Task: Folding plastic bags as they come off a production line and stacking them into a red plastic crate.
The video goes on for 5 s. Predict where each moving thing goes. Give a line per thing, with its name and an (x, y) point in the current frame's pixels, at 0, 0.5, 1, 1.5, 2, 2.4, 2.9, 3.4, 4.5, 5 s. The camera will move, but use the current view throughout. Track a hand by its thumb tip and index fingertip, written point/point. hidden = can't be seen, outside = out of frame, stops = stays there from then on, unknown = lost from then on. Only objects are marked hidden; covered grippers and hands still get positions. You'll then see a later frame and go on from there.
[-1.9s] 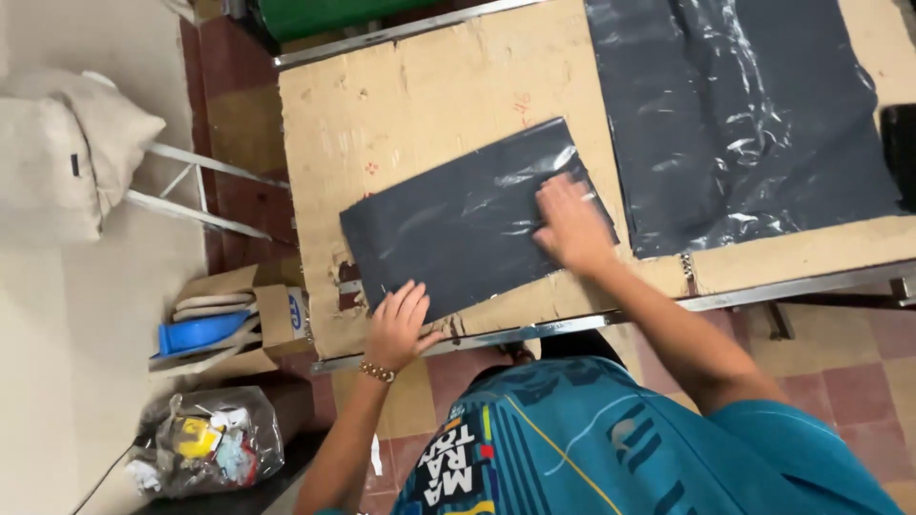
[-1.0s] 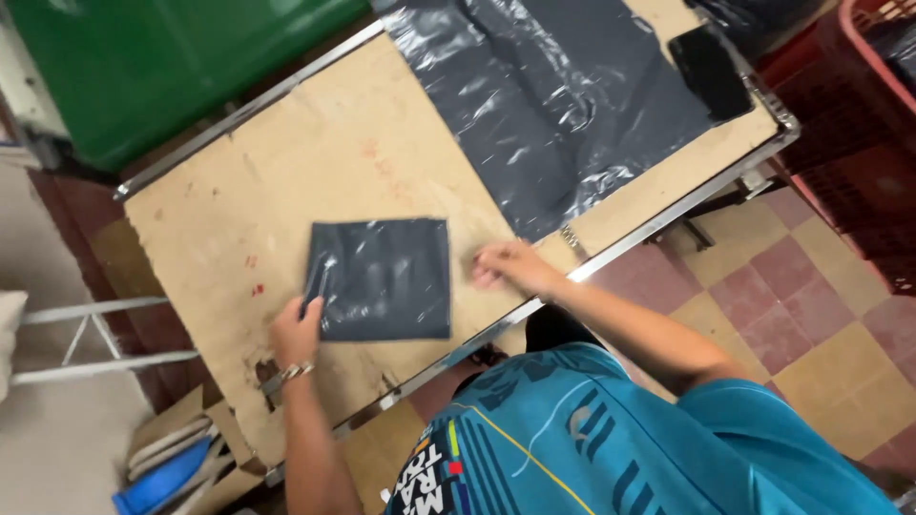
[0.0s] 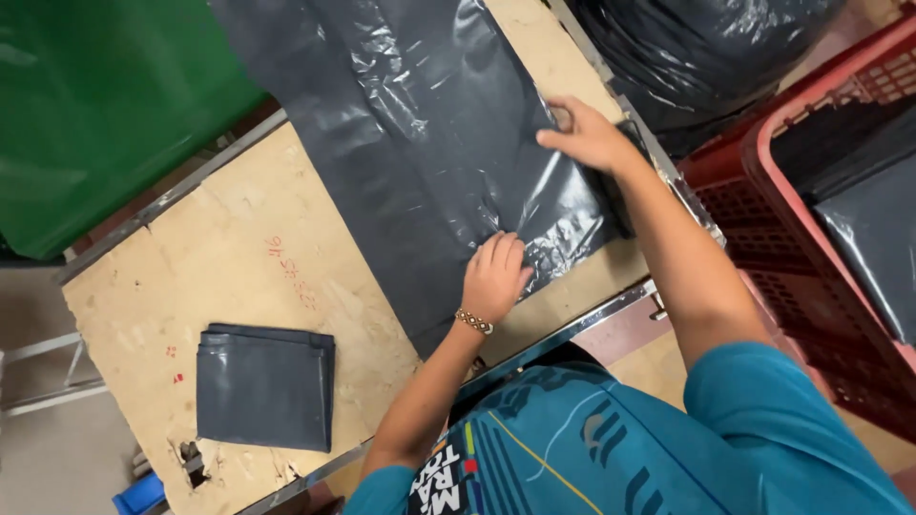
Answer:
black plastic bag bundle: (429, 143) (382, 164) (371, 136) (390, 253) (417, 224) (418, 186) (414, 173) (452, 255) (453, 260) (510, 245)
left hand: (529, 268)/(521, 249) (375, 316)/(350, 274) (411, 303)/(377, 248) (392, 400)/(393, 390) (270, 224)/(282, 227) (346, 255)/(320, 254) (435, 202)/(425, 175) (314, 223)/(330, 224) (477, 352)/(468, 350) (446, 247)/(436, 251)
right hand: (537, 137)/(544, 102) (473, 152)/(459, 112) (485, 57)/(486, 59) (632, 258)/(629, 213) (546, 93)/(536, 92) (464, 97)/(491, 68) (436, 59)/(445, 41) (542, 246)/(540, 246) (471, 356)/(453, 319) (569, 277)/(565, 289)

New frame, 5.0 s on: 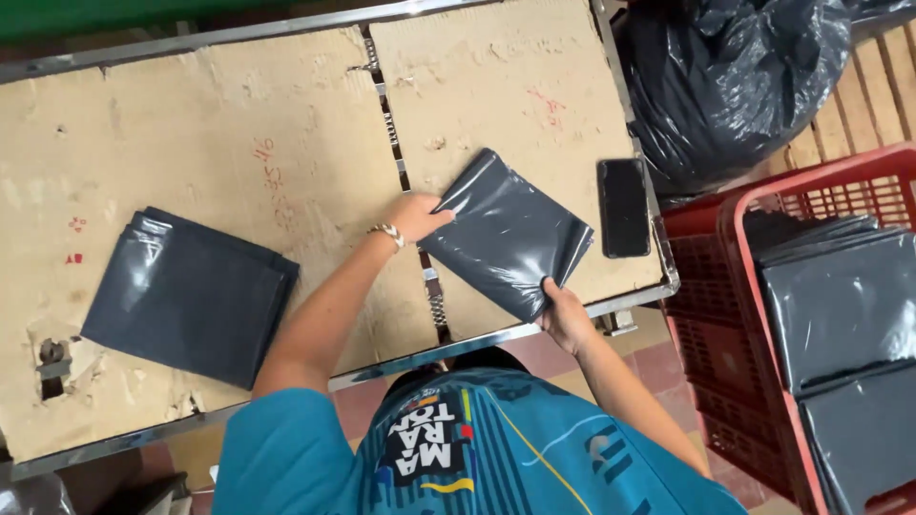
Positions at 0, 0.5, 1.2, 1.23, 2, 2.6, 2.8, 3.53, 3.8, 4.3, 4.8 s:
black plastic bag bundle: (189, 296) (189, 296) (299, 303) (306, 304) (489, 315) (829, 314) hidden hidden hidden hidden hidden
black plastic bag bundle: (507, 235) (507, 258) (178, 304) (179, 304) (509, 313) (869, 323) (893, 328) (871, 332) (859, 338) (864, 304) hidden
left hand: (456, 214)/(438, 217) (457, 246)/(451, 238) (136, 277)/(102, 276) (140, 276)/(105, 272) (470, 265)/(453, 190) (794, 253)/(798, 243) (809, 263)/(823, 244) (814, 382)/(844, 288) (817, 385)/(839, 289) (542, 339)/(550, 323) (185, 196)/(199, 197)
right hand: (545, 283)/(536, 294) (538, 276)/(546, 273) (252, 307)/(267, 295) (249, 309)/(265, 295) (549, 319)/(567, 298) (863, 352)/(901, 350) (881, 332)/outside (834, 258)/(868, 221) (829, 257)/(866, 221) (720, 236)/(747, 207) (426, 178)/(432, 166)

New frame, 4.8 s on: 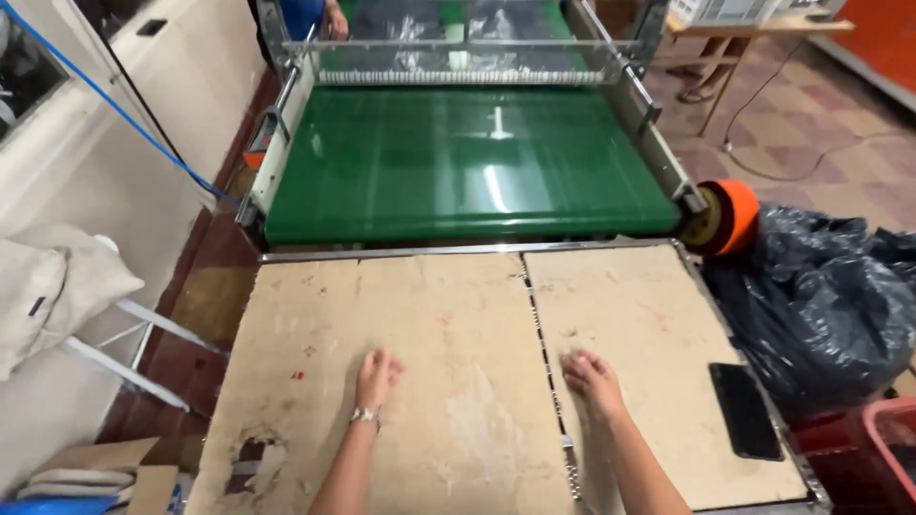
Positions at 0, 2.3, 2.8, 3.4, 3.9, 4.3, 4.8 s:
black plastic bag bundle: (398, 34) (358, 402) (366, 341) (365, 342) (361, 344) (368, 357) (375, 351)
right hand: (579, 358)/(579, 352) (484, 507)/(484, 497) (459, 330)/(466, 335) (465, 411)/(472, 411) (472, 410)/(475, 414) (484, 436)/(496, 427) (437, 318)/(435, 290)

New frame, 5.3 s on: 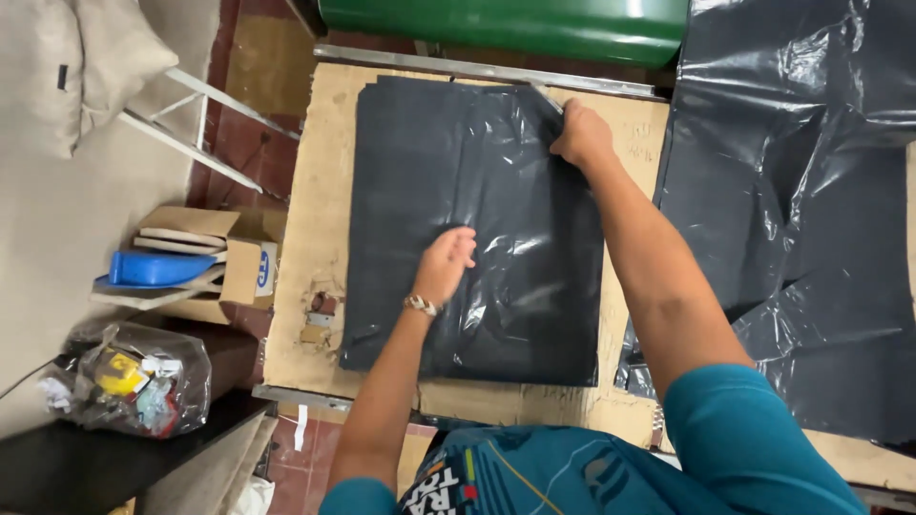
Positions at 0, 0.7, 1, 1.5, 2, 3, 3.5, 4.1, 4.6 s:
black plastic bag bundle: (472, 229) (466, 287) (457, 298) (474, 294) (506, 306) (452, 300) stops
black plastic bag bundle: (794, 215) (794, 215) (794, 215) (794, 215) (794, 215) (787, 219) (804, 217) (768, 225) (835, 244)
left hand: (464, 240)/(472, 231) (357, 213)/(346, 202) (477, 289)/(466, 246) (393, 374)/(381, 364) (431, 262)/(428, 263) (796, 305)/(763, 278) (803, 433)/(815, 411) (682, 409)/(695, 351) (661, 371)/(676, 360)
right hand: (554, 153)/(565, 114) (540, 356)/(544, 319) (442, 284)/(461, 237) (425, 394)/(431, 338) (527, 372)/(516, 360) outside (879, 277)/(910, 277) (838, 318)/(860, 305) outside

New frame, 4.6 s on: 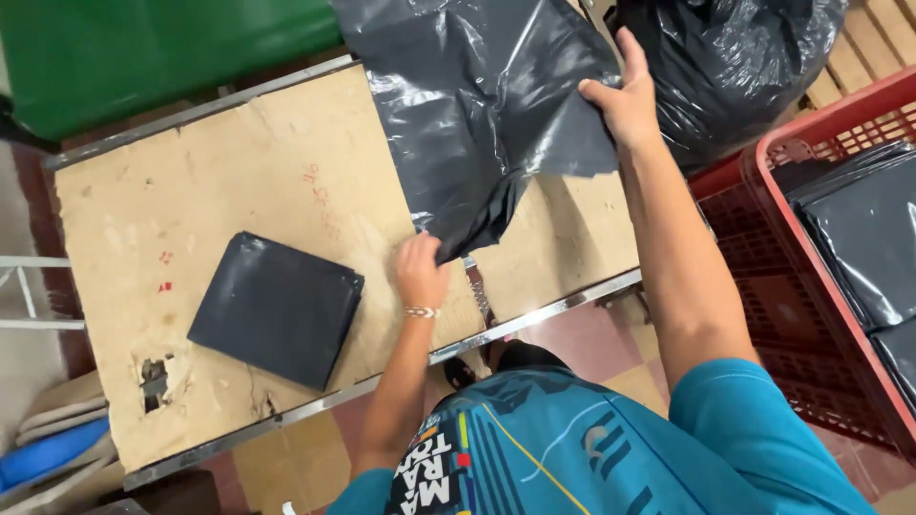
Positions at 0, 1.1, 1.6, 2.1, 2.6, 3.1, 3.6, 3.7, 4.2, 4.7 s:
black plastic bag bundle: (479, 100) (476, 162) (468, 145) (467, 148) (480, 213) (487, 229) (494, 213) (495, 212) (559, 221) (550, 228)
left hand: (441, 264)/(438, 248) (344, 193)/(367, 204) (391, 231)/(369, 231) (456, 150)/(459, 146) (411, 210)/(398, 215) (445, 216)/(419, 189) (460, 306)/(445, 267) (450, 309)/(447, 296) (489, 186)/(486, 205) (515, 205)/(507, 199)
right hand: (583, 89)/(614, 44) (548, 87)/(556, 90) (528, 89)/(556, 74) (509, 69)/(529, 63) (574, 209)/(577, 205) (524, 266)/(525, 215) (492, 255)/(487, 210) (481, 311)/(467, 256) (590, 284)/(580, 283) (577, 277)/(587, 283)

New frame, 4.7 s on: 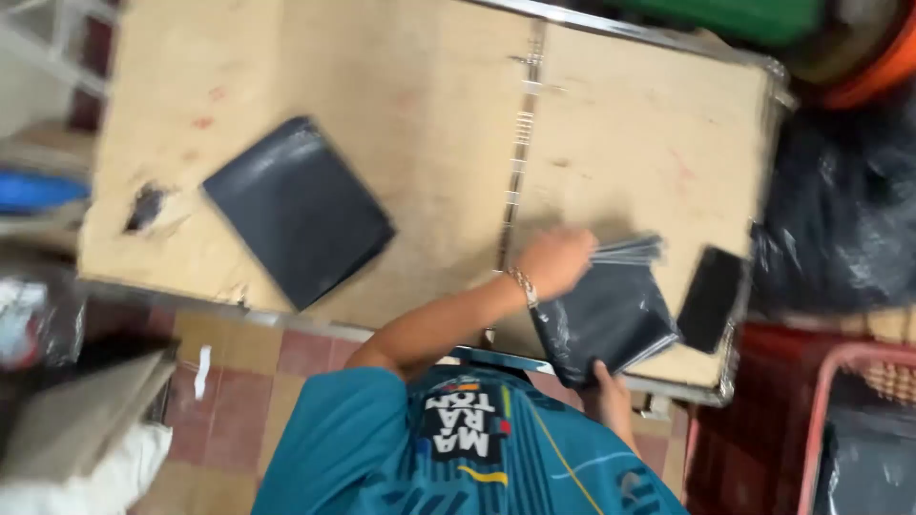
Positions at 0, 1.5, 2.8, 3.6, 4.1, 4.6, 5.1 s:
black plastic bag bundle: (298, 212) (468, 336) hidden hidden hidden hidden hidden
black plastic bag bundle: (604, 312) (486, 330) outside outside (907, 491) hidden hidden
left hand: (582, 260)/(578, 249) (472, 282)/(487, 228) outside outside/(905, 499) unknown
right hand: (591, 356)/(594, 363) (513, 354)/(521, 330) outside outside (632, 341)/(661, 315) (476, 273)/(503, 253) (555, 147)/(569, 141)

